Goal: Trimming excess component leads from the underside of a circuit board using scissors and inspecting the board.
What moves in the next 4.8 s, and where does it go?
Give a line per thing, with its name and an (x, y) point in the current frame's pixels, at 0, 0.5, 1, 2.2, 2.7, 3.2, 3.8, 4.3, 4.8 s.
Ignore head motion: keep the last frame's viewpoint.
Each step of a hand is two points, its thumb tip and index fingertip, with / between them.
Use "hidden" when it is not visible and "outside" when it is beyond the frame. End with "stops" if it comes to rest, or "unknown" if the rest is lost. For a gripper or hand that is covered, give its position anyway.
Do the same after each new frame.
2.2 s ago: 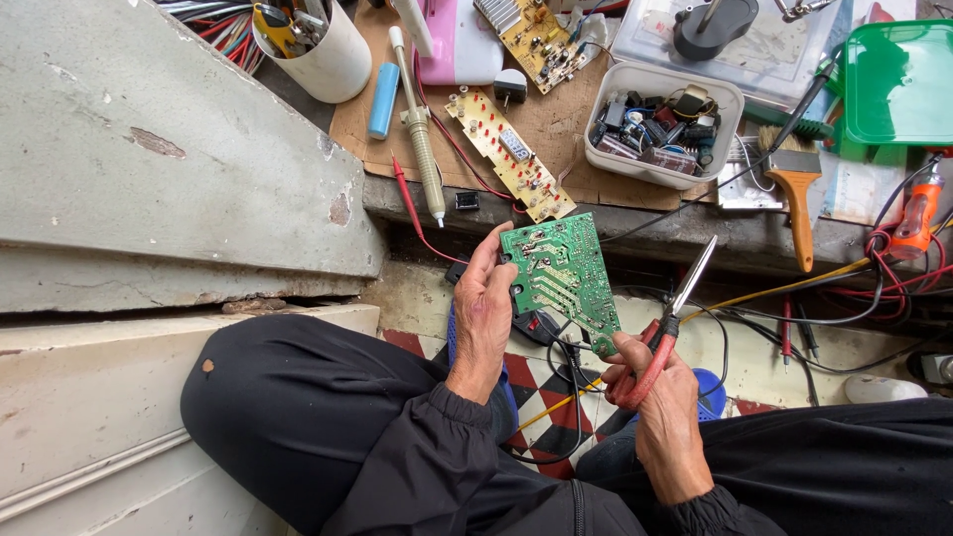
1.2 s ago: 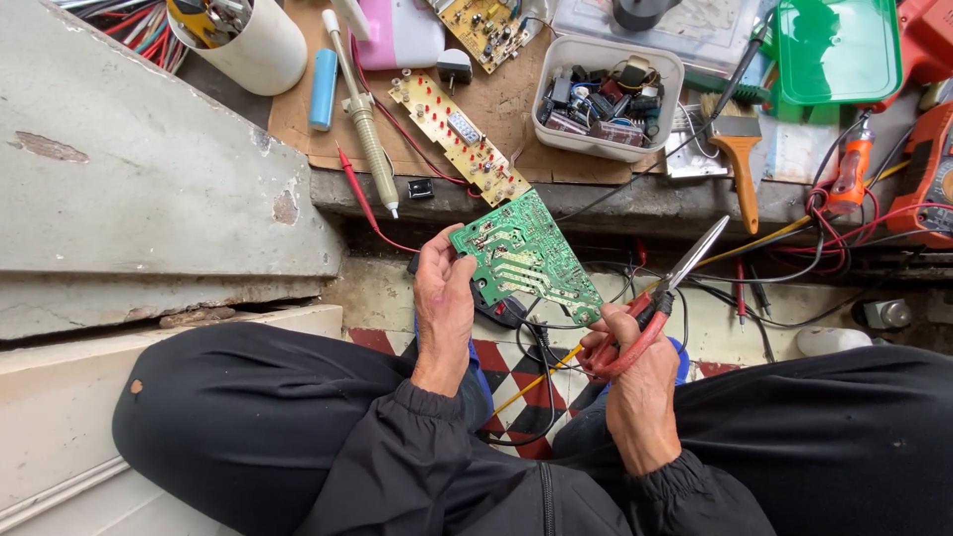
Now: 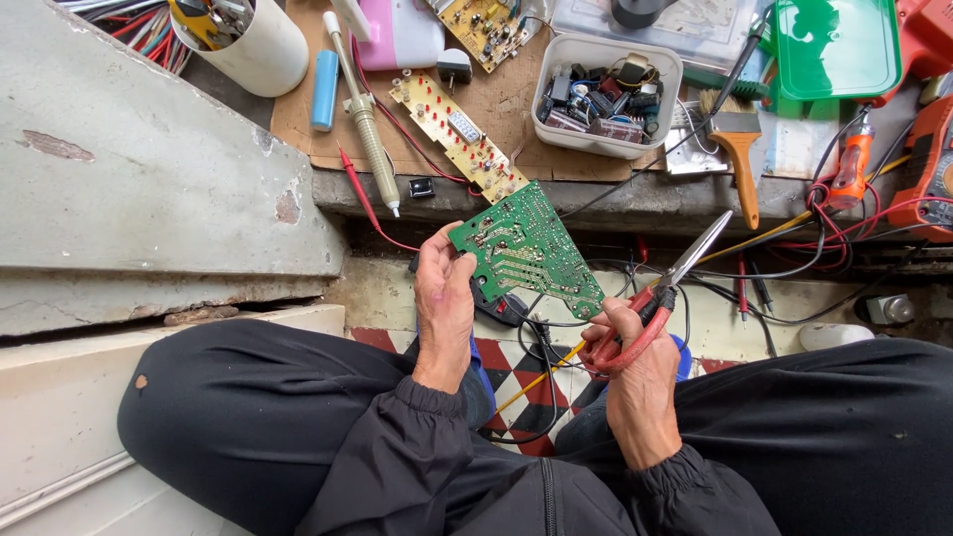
red-handled scissors: (663, 292) (660, 293) (658, 293) (642, 289) (641, 288) (648, 288) (647, 288) (648, 288) (640, 290)
left hand: (467, 264)/(461, 227) (467, 263)/(460, 225) (468, 265)/(461, 227) (474, 257)/(466, 221) (474, 256)/(465, 218) (477, 256)/(465, 217) (451, 239)/(464, 208) stops
right hand: (618, 304)/(608, 308) (617, 306)/(608, 305) (615, 304)/(603, 315) (585, 317)/(613, 295) (582, 316)/(613, 292) (585, 313)/(619, 292) (583, 318)/(606, 297) (590, 314)/(605, 296) (599, 306)/(585, 320)

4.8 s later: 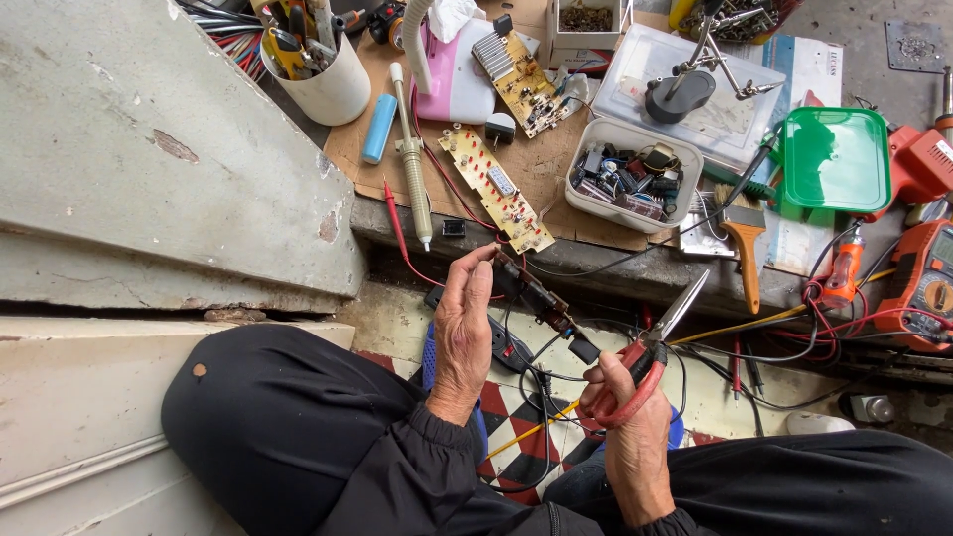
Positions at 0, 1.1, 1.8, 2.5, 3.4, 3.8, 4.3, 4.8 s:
left hand: (483, 273)/(500, 254) (513, 287)/(500, 269) (512, 284)/(494, 270) (516, 283)/(499, 259) (521, 281)/(496, 265) (519, 281)/(492, 266) (513, 278)/(491, 268) (504, 282)/(490, 268)
right hand: (611, 359)/(595, 371) (636, 352)/(619, 358) (626, 357)/(614, 357) (606, 359)/(614, 353) (604, 354)/(617, 357) (603, 355)/(615, 358) (604, 353)/(614, 359) (609, 358)/(606, 354)

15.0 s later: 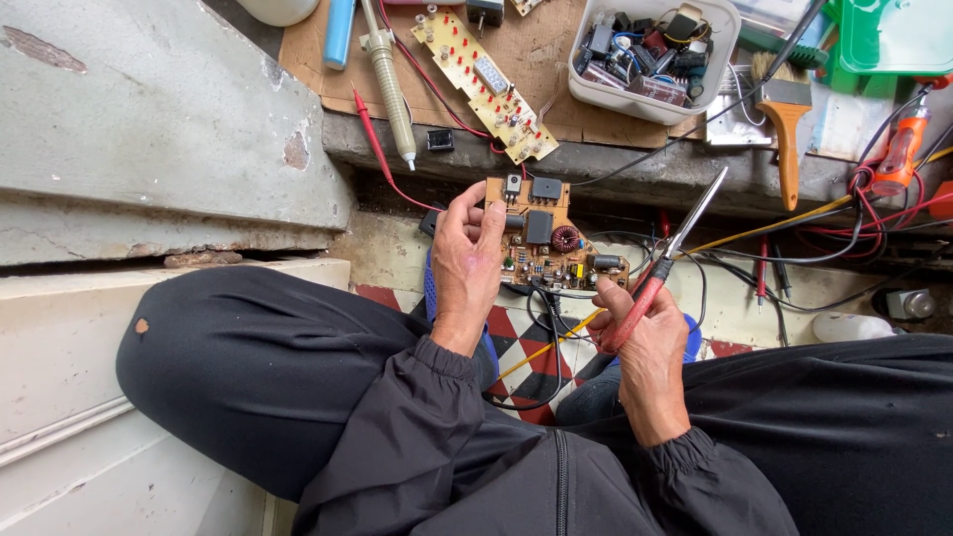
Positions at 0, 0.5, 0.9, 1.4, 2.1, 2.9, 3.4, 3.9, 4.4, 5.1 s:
green and brown circuit board: (542, 235) (542, 235) (542, 235) (542, 235) (542, 235) (543, 237) (542, 237) (521, 230) (510, 194) (523, 207)
red-handled scissors: (661, 265) (660, 265) (660, 265) (659, 265) (664, 264) (664, 265) (661, 267) (642, 250) (640, 239) (670, 253)
left hand: (498, 204)/(485, 189) (499, 206)/(485, 190) (500, 208)/(487, 189) (501, 206)/(488, 188) (500, 205)/(488, 190) (505, 206)/(490, 190) (504, 206)/(488, 184) (491, 211)/(461, 189) (449, 175)/(437, 126) (464, 182)/(442, 130)
right hand: (601, 280)/(620, 288) (600, 280)/(621, 290) (599, 280)/(618, 292) (600, 279)/(619, 291) (603, 278)/(622, 289) (602, 277)/(620, 291) (601, 279)/(619, 293) (582, 276)/(600, 298) (607, 270)/(613, 267) (641, 267)/(619, 284)

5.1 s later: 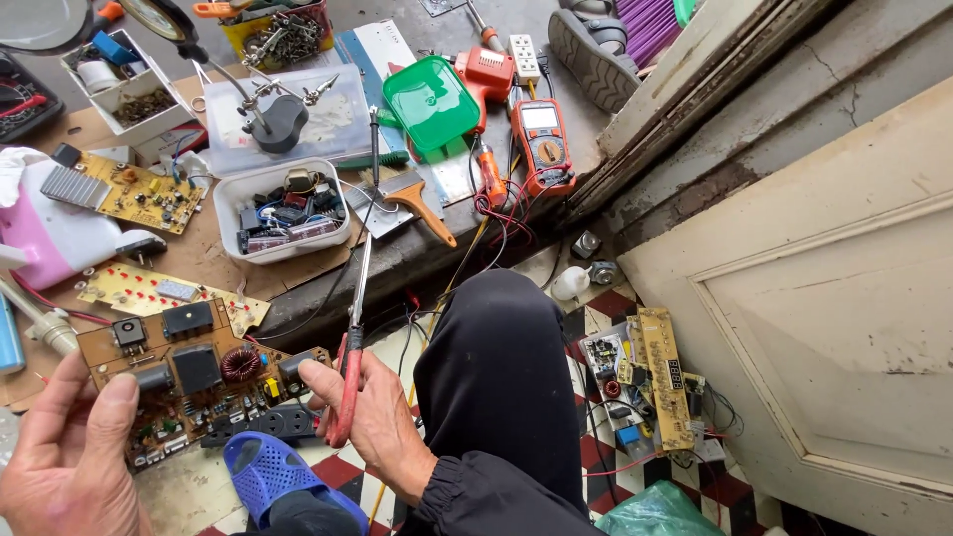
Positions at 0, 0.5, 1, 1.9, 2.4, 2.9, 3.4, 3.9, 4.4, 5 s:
green and brown circuit board: (191, 381) (212, 385) (208, 357) (191, 332) (140, 336) (139, 315) (234, 296) (453, 230) (756, 282) (824, 331)
red-handled scissors: (354, 337) (354, 350) (371, 337) (360, 337) (314, 353) (318, 207) (333, 220) (333, 220) hidden hidden
left hand: (125, 392)/(75, 363) (169, 425)/(110, 373) (135, 355)/(115, 315) (24, 382)/(157, 286) (37, 368)/(122, 272) (40, 336)/(155, 255) (130, 294)/(265, 241) (400, 191)/(485, 202) (756, 226)/(808, 255) (881, 293)/(843, 303)
right hand: (312, 369)/(328, 384) (319, 365)/(314, 386) (327, 373)/(330, 371) (312, 376)/(292, 380) (275, 397)/(266, 397) (308, 230)/(348, 215) (341, 209)/(344, 188) (570, 366)/(573, 340) (729, 502)/(725, 497) (714, 528)/outside

